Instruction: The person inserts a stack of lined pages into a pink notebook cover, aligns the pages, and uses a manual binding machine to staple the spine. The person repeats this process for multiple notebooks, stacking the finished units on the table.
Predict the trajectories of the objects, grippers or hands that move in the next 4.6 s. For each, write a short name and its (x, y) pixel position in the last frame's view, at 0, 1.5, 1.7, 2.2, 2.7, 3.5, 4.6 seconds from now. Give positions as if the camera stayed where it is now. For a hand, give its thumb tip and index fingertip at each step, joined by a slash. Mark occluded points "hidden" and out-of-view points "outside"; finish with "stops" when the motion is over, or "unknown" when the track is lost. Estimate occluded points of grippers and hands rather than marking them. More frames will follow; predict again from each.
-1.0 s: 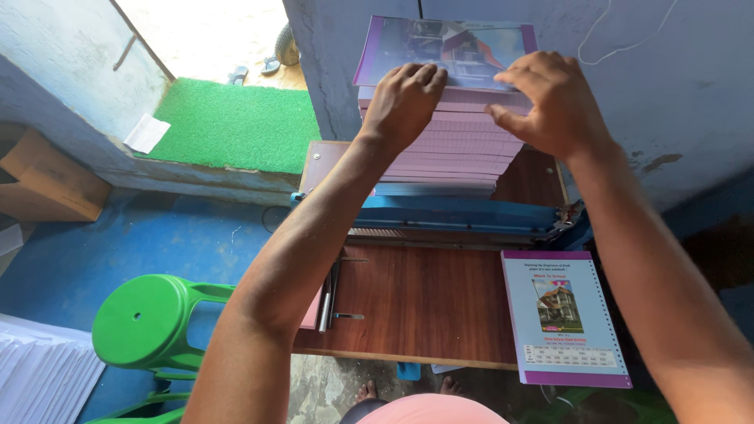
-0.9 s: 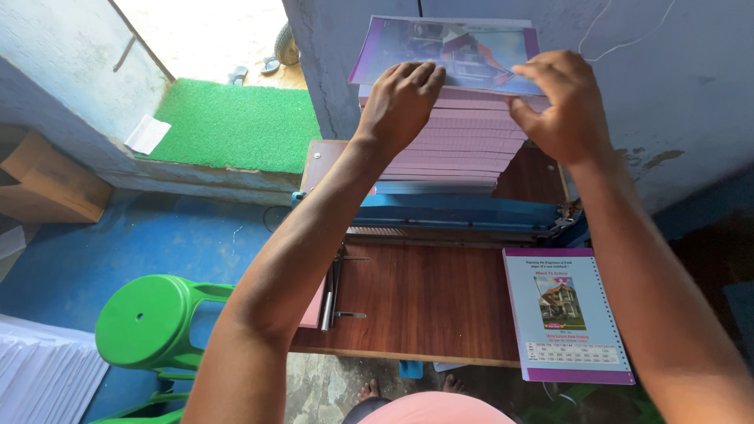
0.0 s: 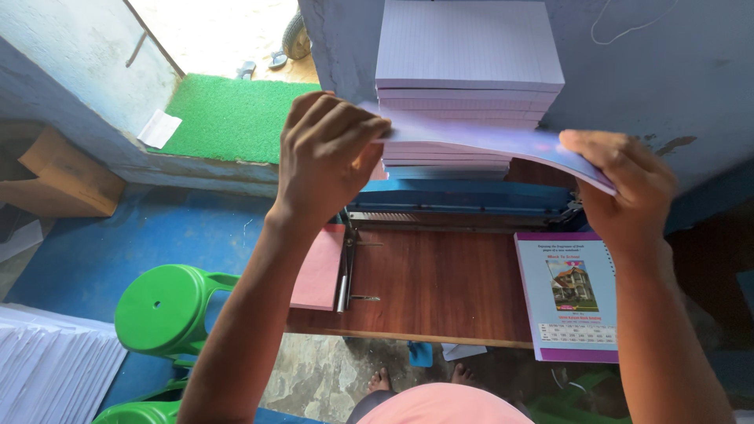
thin bundle of lined pages with purple printed cover: (483, 139) (447, 254) (446, 247) (445, 248) (440, 249) (405, 218) (513, 5)
left hand: (389, 135)/(385, 130) (386, 249)/(388, 244) (386, 244)/(388, 239) (384, 248)/(388, 242) (380, 248)/(385, 246) (333, 208)/(333, 197) outside
right hand: (569, 151)/(569, 141) (499, 256)/(499, 247) (499, 251)/(501, 243) (496, 254)/(497, 241) (501, 247)/(504, 230) (486, 213)/(476, 204) (651, 8)/(648, 5)

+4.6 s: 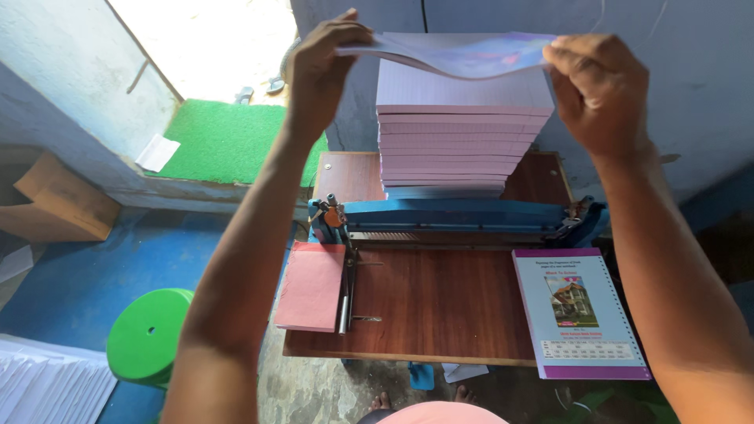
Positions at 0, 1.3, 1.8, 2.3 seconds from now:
thin bundle of lined pages with purple printed cover: (454, 55) (513, 15) (541, 0) outside
left hand: (361, 49)/(371, 35) (429, 40)/(440, 32) (450, 31)/(461, 22) (455, 31)/(468, 19)
right hand: (550, 58)/(548, 56) (517, 66)/(515, 48) (541, 48)/(538, 47) (550, 44)/(546, 48)

